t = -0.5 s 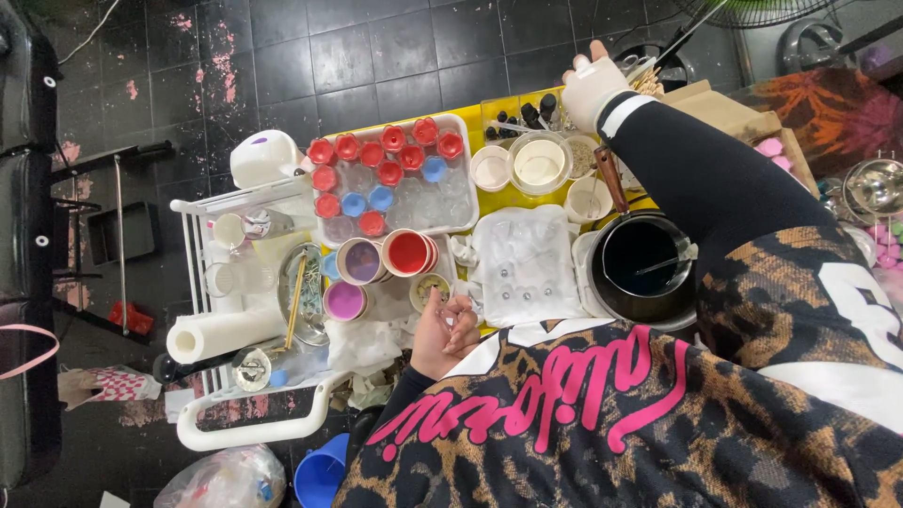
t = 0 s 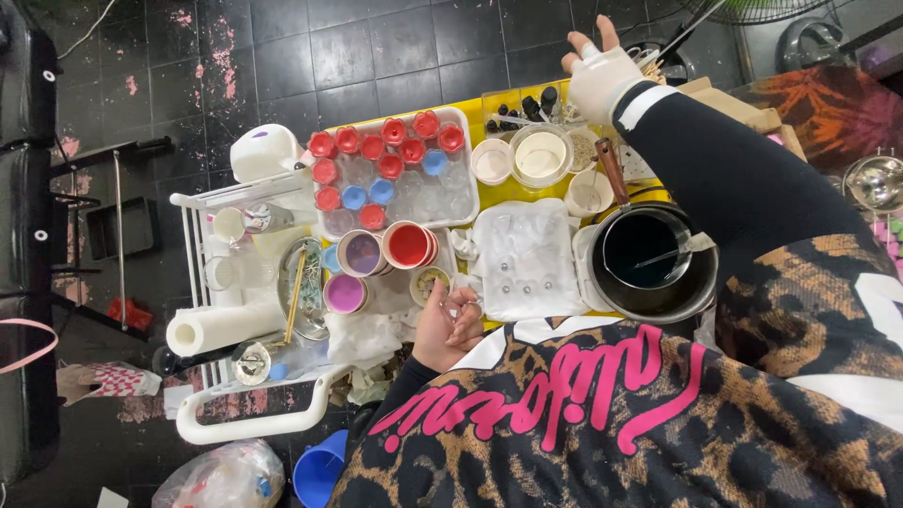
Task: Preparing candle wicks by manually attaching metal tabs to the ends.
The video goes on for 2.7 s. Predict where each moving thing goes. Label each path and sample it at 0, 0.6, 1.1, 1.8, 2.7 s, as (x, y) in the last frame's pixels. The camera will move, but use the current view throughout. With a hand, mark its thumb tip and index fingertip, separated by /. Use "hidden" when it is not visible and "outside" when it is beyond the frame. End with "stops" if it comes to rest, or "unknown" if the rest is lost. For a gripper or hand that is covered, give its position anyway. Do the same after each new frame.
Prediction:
small metal wick tab: (453, 306) (449, 314) (476, 307) (493, 330) (483, 329)
left hand: (438, 278)/(469, 300) (437, 281)/(467, 305) (477, 273)/(494, 306) (503, 305)/(512, 335) (489, 298)/(504, 331)
right hand: (597, 95)/(582, 89) (588, 90)/(583, 65) (529, 263)/(539, 257) (518, 340)/(524, 328) (508, 329)/(513, 316)

